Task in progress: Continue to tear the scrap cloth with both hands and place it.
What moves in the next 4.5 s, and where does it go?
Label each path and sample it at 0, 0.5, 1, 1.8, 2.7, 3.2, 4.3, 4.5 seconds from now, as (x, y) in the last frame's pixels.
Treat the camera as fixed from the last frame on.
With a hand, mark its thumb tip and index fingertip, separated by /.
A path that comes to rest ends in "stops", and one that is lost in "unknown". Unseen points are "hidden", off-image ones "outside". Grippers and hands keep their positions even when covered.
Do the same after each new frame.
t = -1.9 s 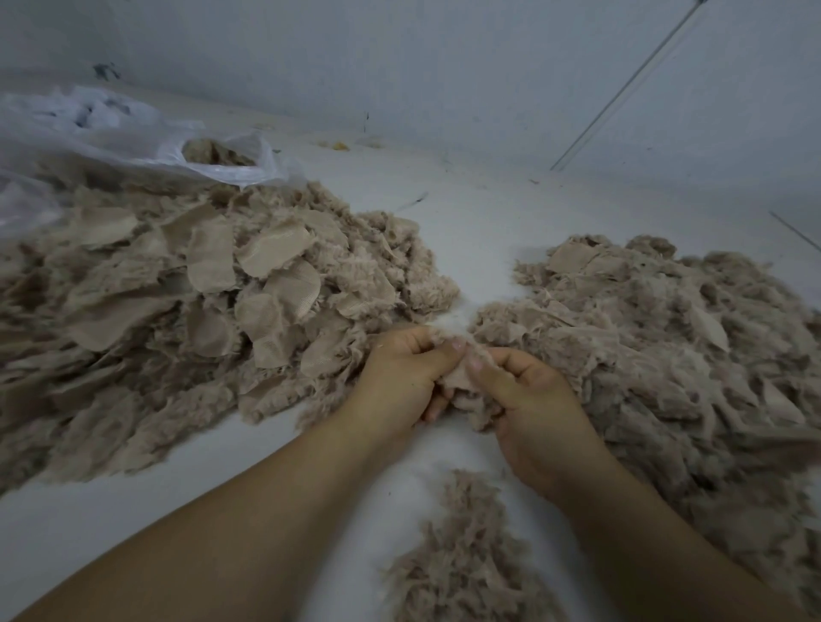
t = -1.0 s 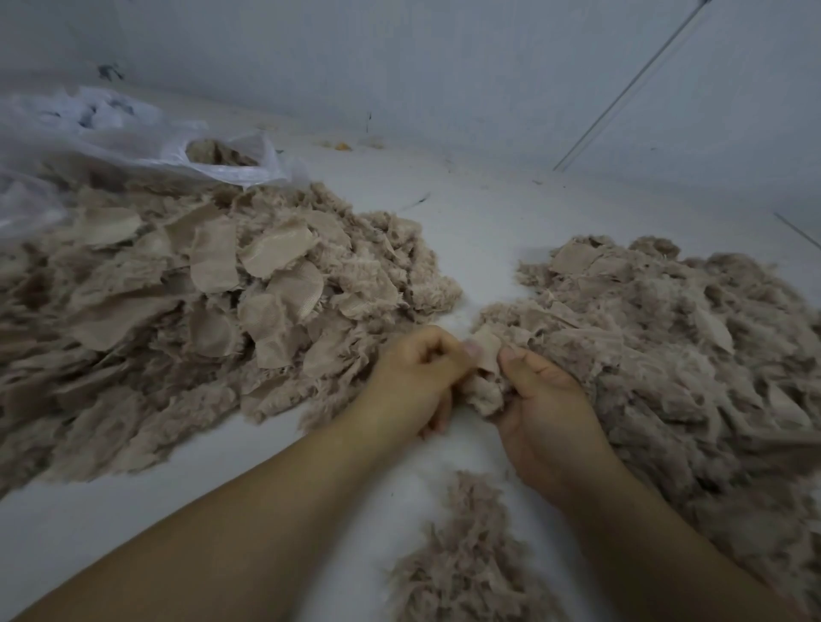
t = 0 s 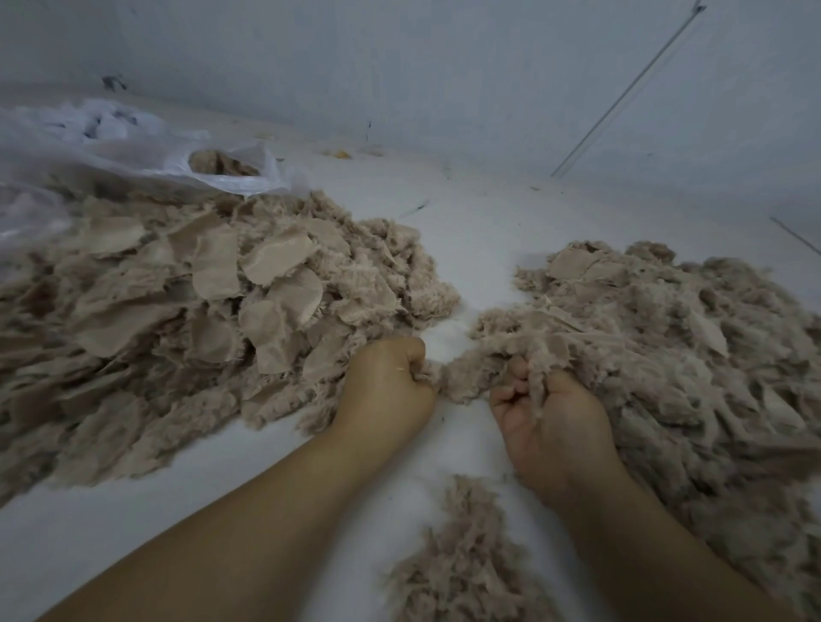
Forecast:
beige furry cloth scrap: (529, 357) (490, 363) (470, 352) (293, 261) stops
small beige cloth scrap: hidden hidden hidden (459, 379) (478, 356) (464, 353) (447, 363) (447, 367)
left hand: (402, 380)/(404, 380) (482, 363)/(450, 396) (454, 343)/(454, 389) (455, 383)/(448, 380) (452, 378)/(444, 406) (442, 354)/(455, 346) (457, 365)/(459, 363) (465, 368)/(460, 370)
right hand: (525, 359)/(523, 340) (491, 347)/(465, 353) (461, 365)/(468, 389) (489, 368)/(480, 347) (494, 352)/(478, 354) (488, 353)/(469, 351) (473, 361)/(468, 363) (469, 368)/(470, 364)

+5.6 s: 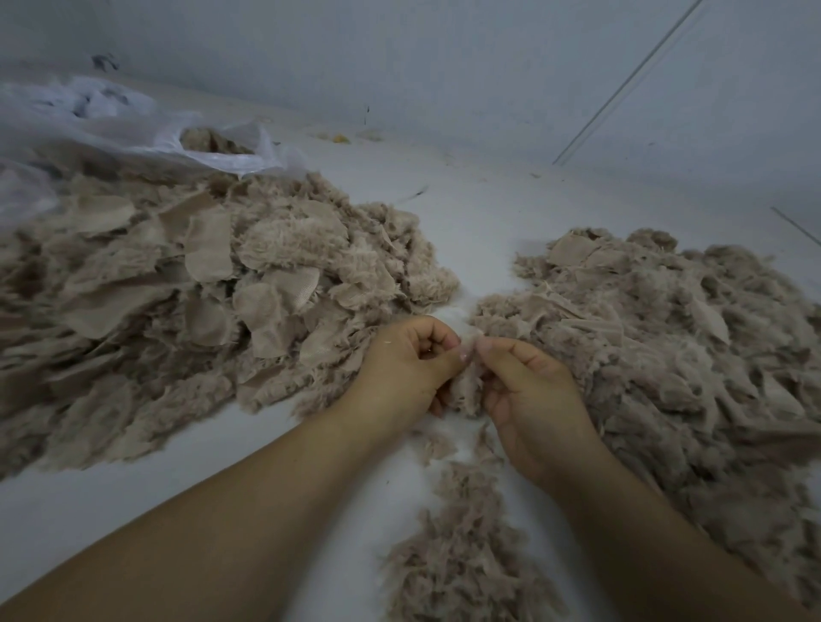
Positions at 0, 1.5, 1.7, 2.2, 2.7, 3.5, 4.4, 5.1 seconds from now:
small beige cloth scrap: (467, 375) (464, 363) (464, 348) (357, 242) (365, 270) (365, 270) (365, 270) hidden
rounded beige cloth scrap: hidden hidden hidden (461, 358) (482, 380) (464, 358) (490, 375) (363, 271)
left hand: (468, 348)/(460, 357) (485, 343)/(463, 345) (454, 337)/(457, 349) (397, 288)/(391, 266) (478, 375)/(476, 388) (471, 338)/(460, 357) (478, 365)/(463, 384) (459, 364)/(458, 372)
right hand: (477, 344)/(465, 353) (477, 338)/(464, 366) (492, 332)/(467, 358) (519, 334)/(508, 353) (515, 333)/(490, 331) (484, 334)/(455, 352) (519, 327)/(470, 338) (544, 330)/(497, 327)

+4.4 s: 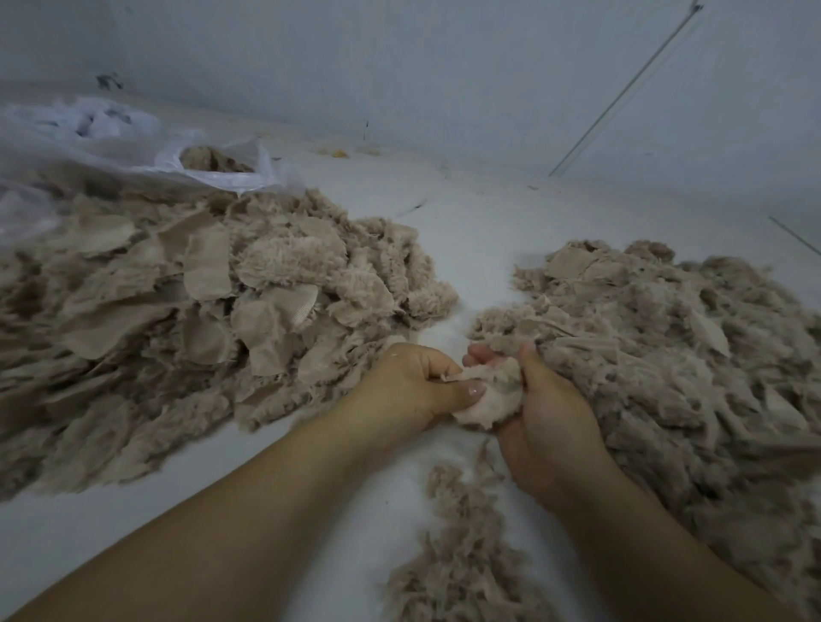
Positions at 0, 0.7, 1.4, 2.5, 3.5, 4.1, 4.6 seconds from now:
rounded beige cloth scrap: (489, 391) (361, 288) stops
oblong beige cloth scrap: hidden (471, 389) (464, 357) (480, 375) (471, 383) (477, 376) (482, 379)
left hand: (477, 381)/(462, 401) (457, 380)/(457, 388) (444, 357)/(451, 361) (469, 371)/(474, 369) (451, 379)/(478, 370) (472, 377)/(472, 362) (480, 382)/(486, 339)
right hand: (518, 341)/(468, 353) (543, 345)/(496, 341) (480, 358)/(472, 348) (497, 343)/(475, 342) (476, 362)/(465, 353) (487, 348)/(461, 353) (495, 341)/(457, 346)

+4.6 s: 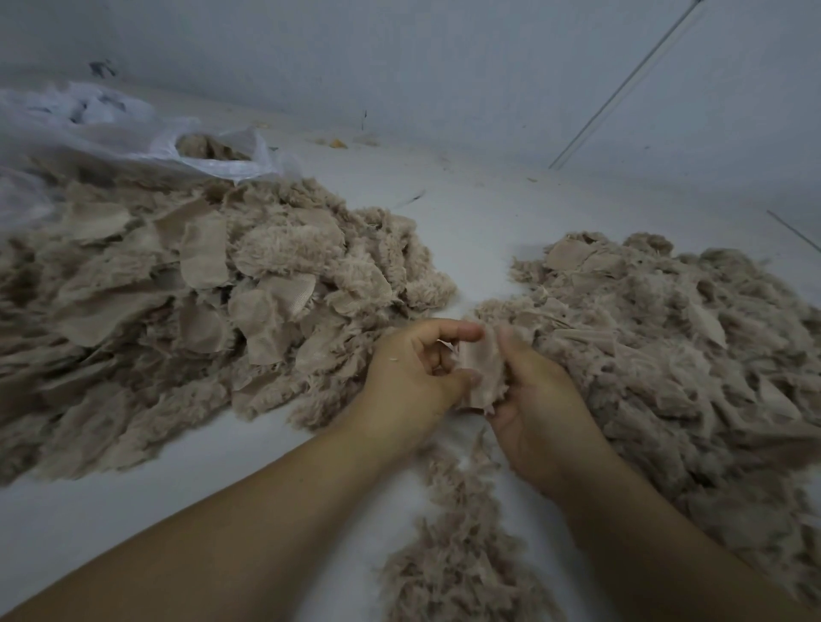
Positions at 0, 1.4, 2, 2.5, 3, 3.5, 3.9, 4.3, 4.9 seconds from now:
oblong beige cloth scrap: (480, 368) (483, 359) (333, 323) (314, 345) stops
frayed beige cloth scrap: hidden hidden hidden (475, 357) (472, 365) (470, 369) (466, 382) (460, 398) (469, 375)
left hand: (478, 371)/(484, 329) (486, 363)/(448, 376) (478, 364)/(501, 309) (468, 349)/(487, 356) (450, 356)/(478, 348) (461, 339)/(446, 307) (459, 344)/(461, 354) (479, 356)/(481, 358) (440, 318)/(444, 333)
right hand: (493, 331)/(456, 336) (485, 345)/(475, 348) (517, 332)/(506, 355) (523, 336)/(499, 324) (501, 334)/(476, 334) (478, 354)/(476, 340) (484, 342)/(469, 344) (466, 363)/(462, 360) (485, 351)/(481, 350)

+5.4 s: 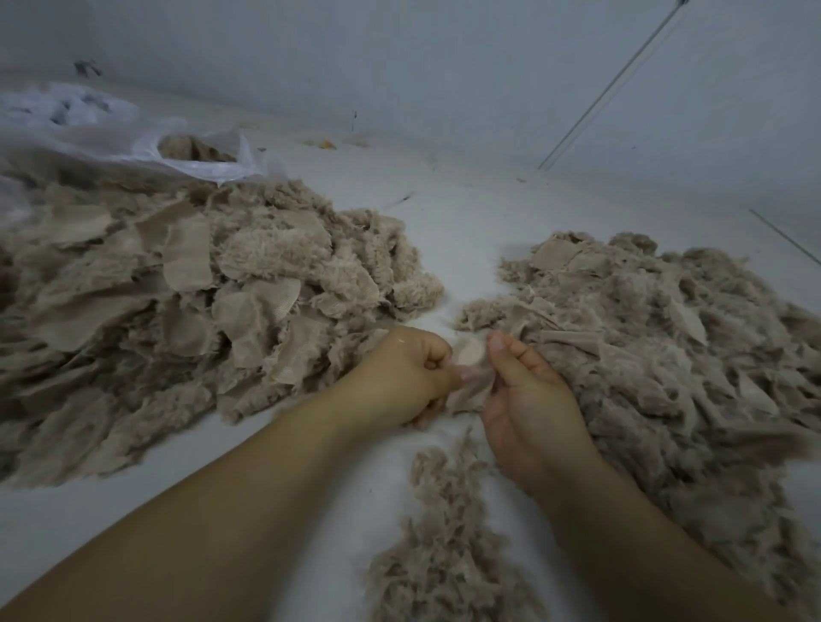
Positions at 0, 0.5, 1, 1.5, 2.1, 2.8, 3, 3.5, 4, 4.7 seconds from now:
frayed beige cloth scrap: (468, 375) (374, 347) stops
flat beige cloth scrap: hidden hidden (470, 377) (451, 355) (462, 356) (459, 348) (472, 377) (472, 366) (478, 351) (221, 239)
left hand: (468, 368)/(445, 388) (482, 381)/(510, 366) (442, 369)/(450, 377) (411, 345)/(425, 357) (410, 326)/(427, 323) (439, 312)/(429, 358) (472, 346)/(448, 381) (450, 321)/(430, 367) (492, 367)/(456, 389) (475, 351)/(483, 301)
right hand: (486, 341)/(477, 335) (524, 334)/(518, 353) (543, 335)/(507, 326) (510, 340)/(496, 326) (480, 343)/(482, 332) (491, 349)/(479, 330) (484, 336)/(460, 333) (490, 341)/(474, 339) (496, 342)/(482, 328) (521, 337)/(504, 340)

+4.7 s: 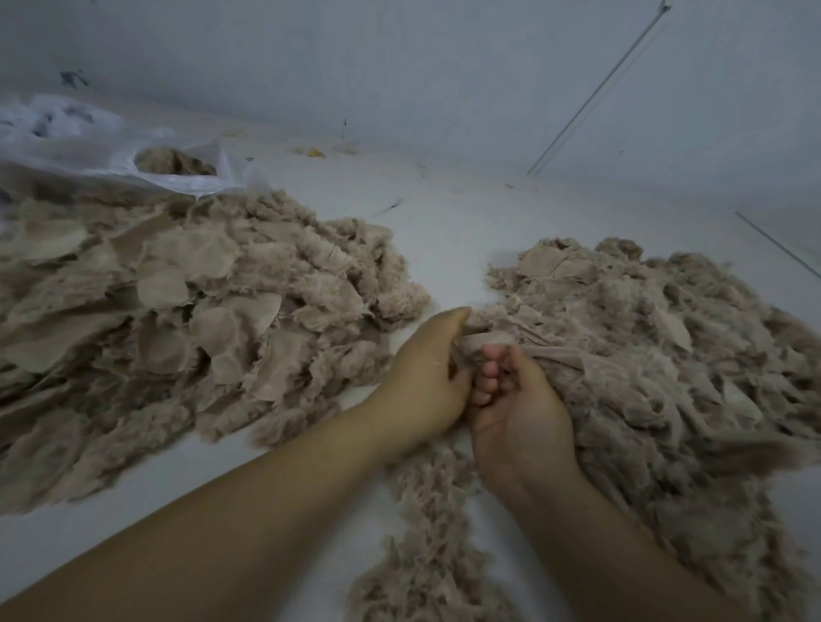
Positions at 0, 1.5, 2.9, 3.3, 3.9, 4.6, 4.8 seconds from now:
beige plush cloth scrap: hidden (449, 351) (441, 383) (297, 249) (276, 240) stops
narrow beige cloth scrap: hidden hidden hidden (435, 389) (418, 353) (436, 376) (436, 382)
left hand: (460, 362)/(467, 311) (442, 351)/(448, 356) (403, 322)/(408, 352) (342, 288)/(345, 284) (401, 339)/(402, 350) (428, 336)/(425, 380) (425, 332)/(423, 368)
right hand: (506, 347)/(488, 351) (454, 348)/(433, 358) (463, 351)/(438, 353) (486, 345)/(472, 348) (471, 359)/(468, 338) (444, 376)/(434, 357) (427, 370)/(423, 355)

